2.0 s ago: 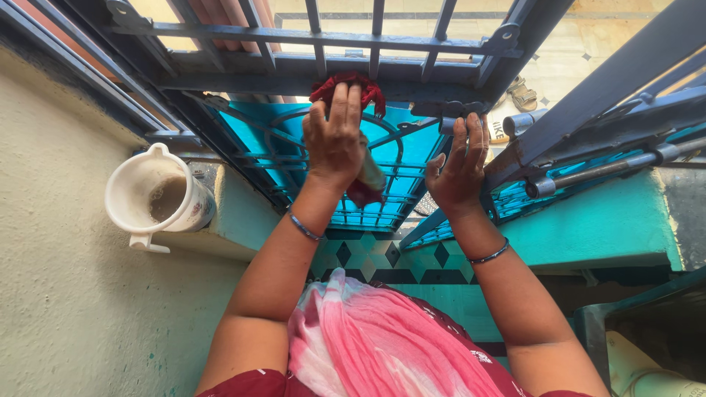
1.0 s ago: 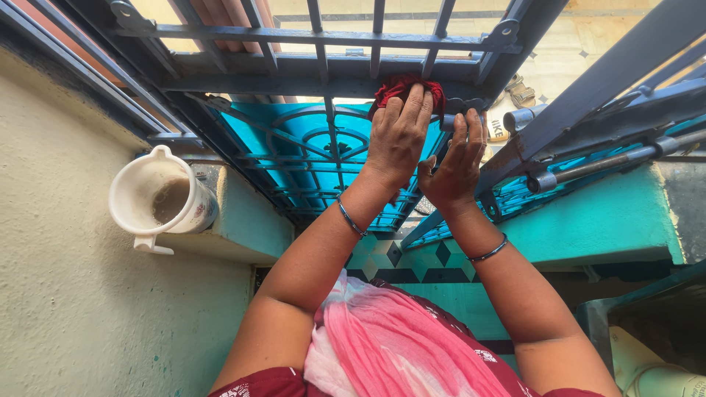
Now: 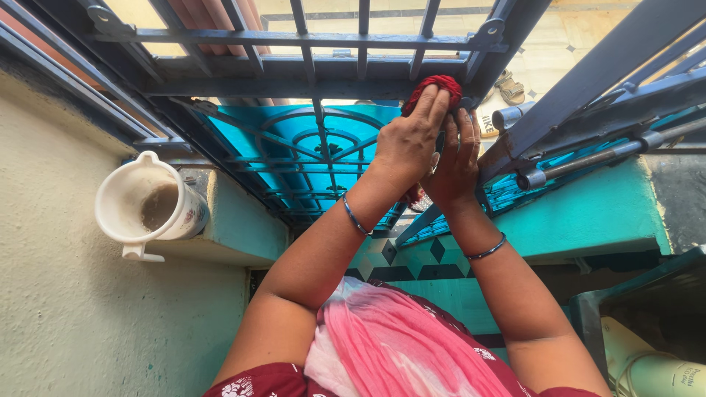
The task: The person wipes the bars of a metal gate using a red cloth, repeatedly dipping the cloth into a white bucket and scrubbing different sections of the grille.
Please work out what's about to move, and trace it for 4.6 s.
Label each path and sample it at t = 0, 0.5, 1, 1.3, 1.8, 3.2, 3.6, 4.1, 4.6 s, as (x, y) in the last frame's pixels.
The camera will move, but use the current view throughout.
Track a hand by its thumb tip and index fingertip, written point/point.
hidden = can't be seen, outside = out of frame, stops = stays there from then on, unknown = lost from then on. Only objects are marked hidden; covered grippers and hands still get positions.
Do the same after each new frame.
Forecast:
red cloth: (432, 93) (383, 95) (339, 102) (329, 97) (340, 96) (301, 112) (297, 92) (225, 105) (209, 97)
left hand: (428, 146)/(441, 91) (371, 129)/(380, 93) (326, 133)/(332, 96) (328, 131)/(330, 96) (337, 124)/(338, 89) (292, 108)/(294, 81) (278, 102)/(280, 79) (208, 111)/(201, 90) (230, 117)/(218, 94)
right hand: (429, 144)/(451, 116) (440, 155)/(449, 118) (431, 129)/(443, 89) (430, 84)/(420, 59) (410, 84)/(416, 52) (410, 89)/(418, 60) (416, 97)/(418, 67) (407, 92)/(412, 72) (407, 98)/(415, 80)

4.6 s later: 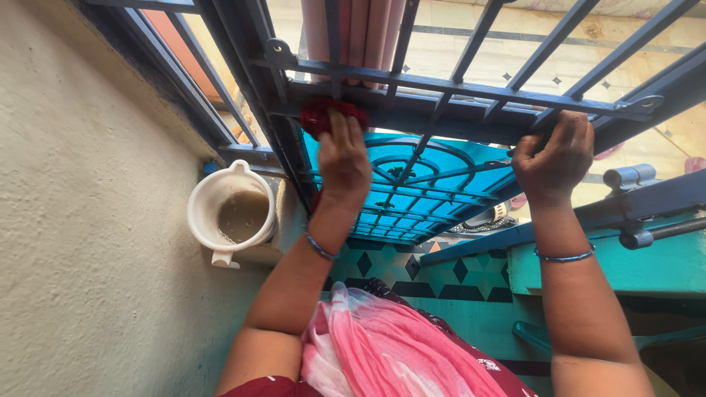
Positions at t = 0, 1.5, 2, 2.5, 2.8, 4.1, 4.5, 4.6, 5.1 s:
red cloth: (333, 117) (305, 119) (305, 115) (291, 114) (348, 130) (293, 128) (290, 117) (293, 132) (260, 111)
left hand: (348, 138)/(343, 115) (324, 141)/(322, 114) (304, 131)/(308, 110) (311, 130)/(307, 115) (353, 154)/(358, 119) (297, 152)/(285, 118) (303, 142)/(283, 106) (297, 146)/(275, 110) (265, 128)/(256, 112)
right hand: (539, 141)/(554, 126) (414, 63)/(420, 30) (421, 74)/(425, 65) (425, 79)/(428, 71) stops

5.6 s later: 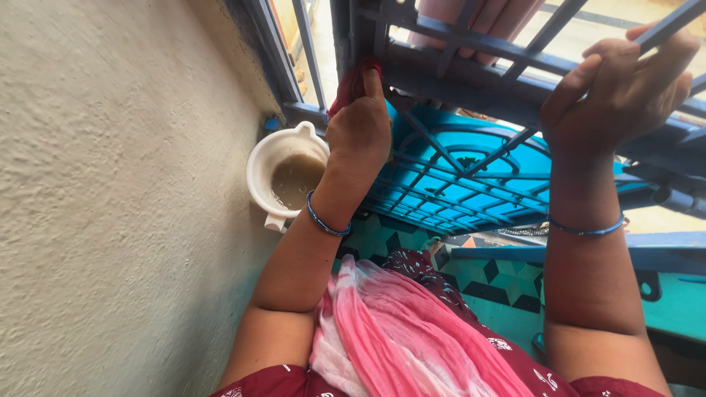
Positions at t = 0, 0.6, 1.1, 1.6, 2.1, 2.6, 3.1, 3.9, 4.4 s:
red cloth: (355, 86) (407, 105) (373, 89) (328, 147) (330, 184) (336, 180) stops
left hand: (379, 110)/(361, 66) (406, 136)/(400, 91) (378, 116)/(366, 78) (311, 132)/(308, 117) (298, 155)/(294, 149) (318, 162)/(312, 160) (308, 171)/(312, 164) (305, 149)/(304, 140) (316, 149)/(309, 149)
right hand: (593, 65)/(595, 61) (597, 70)/(597, 61) (598, 72)/(600, 64) (610, 74)/(602, 66) (616, 70)/(599, 65) (610, 75)/(600, 66) (620, 70)/(606, 59) (618, 62)/(601, 58) (617, 62)/(599, 58)

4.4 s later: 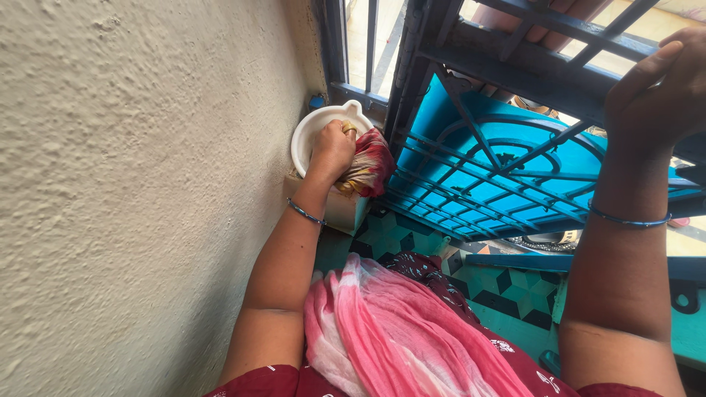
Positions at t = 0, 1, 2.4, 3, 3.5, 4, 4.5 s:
red cloth: (365, 163) (368, 164) (366, 160) (368, 164) (372, 162) (387, 119) (438, 84)
left hand: (352, 131)/(343, 131) (356, 131)/(347, 137) (358, 130)/(349, 135) (360, 136)/(352, 136) (361, 139)/(354, 113) (399, 71)/(393, 56) (449, 37)/(447, 18)

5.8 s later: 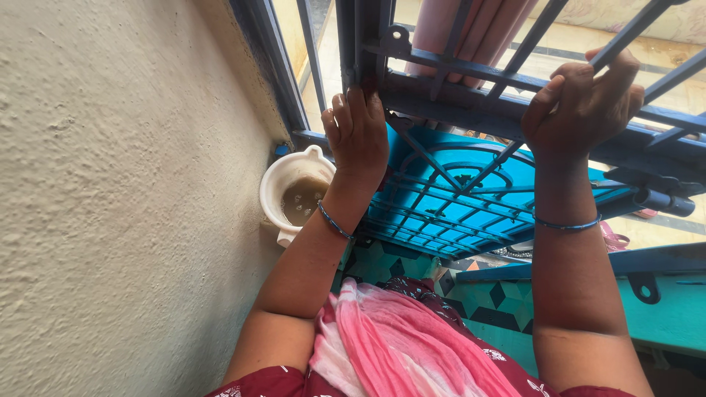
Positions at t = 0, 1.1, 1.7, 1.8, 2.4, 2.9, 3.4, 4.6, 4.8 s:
red cloth: (370, 90) (392, 120) (403, 150) (399, 113) (404, 149) (394, 141) (413, 100) (450, 141) (452, 99)
left hand: (367, 116)/(367, 90) (402, 125)/(389, 114) (396, 104)/(390, 96) (398, 104)/(390, 96) (403, 110)/(396, 96) (399, 83)/(393, 68) (415, 118)/(417, 91) (451, 114)/(454, 100) (451, 118)/(451, 107)

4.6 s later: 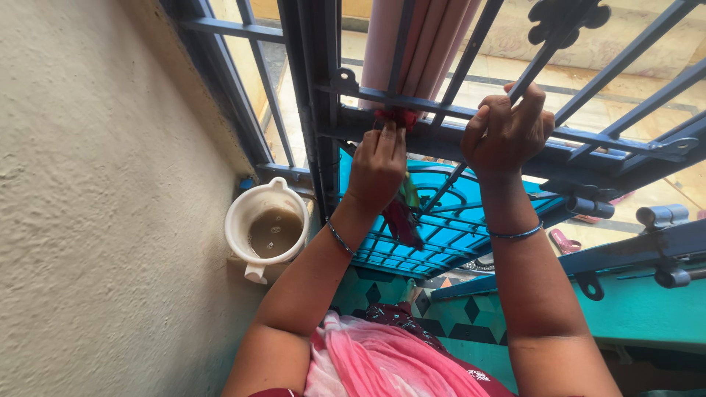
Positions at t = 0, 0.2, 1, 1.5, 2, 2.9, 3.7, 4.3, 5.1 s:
red cloth: (402, 165) (401, 129) (405, 146) (376, 94) (418, 171) hidden (332, 152) (341, 176) (297, 158)
left hand: (400, 142)/(401, 130) (401, 145)/(400, 135) (399, 153)/(403, 133) (385, 105)/(377, 89) (409, 118)/(404, 98) unknown

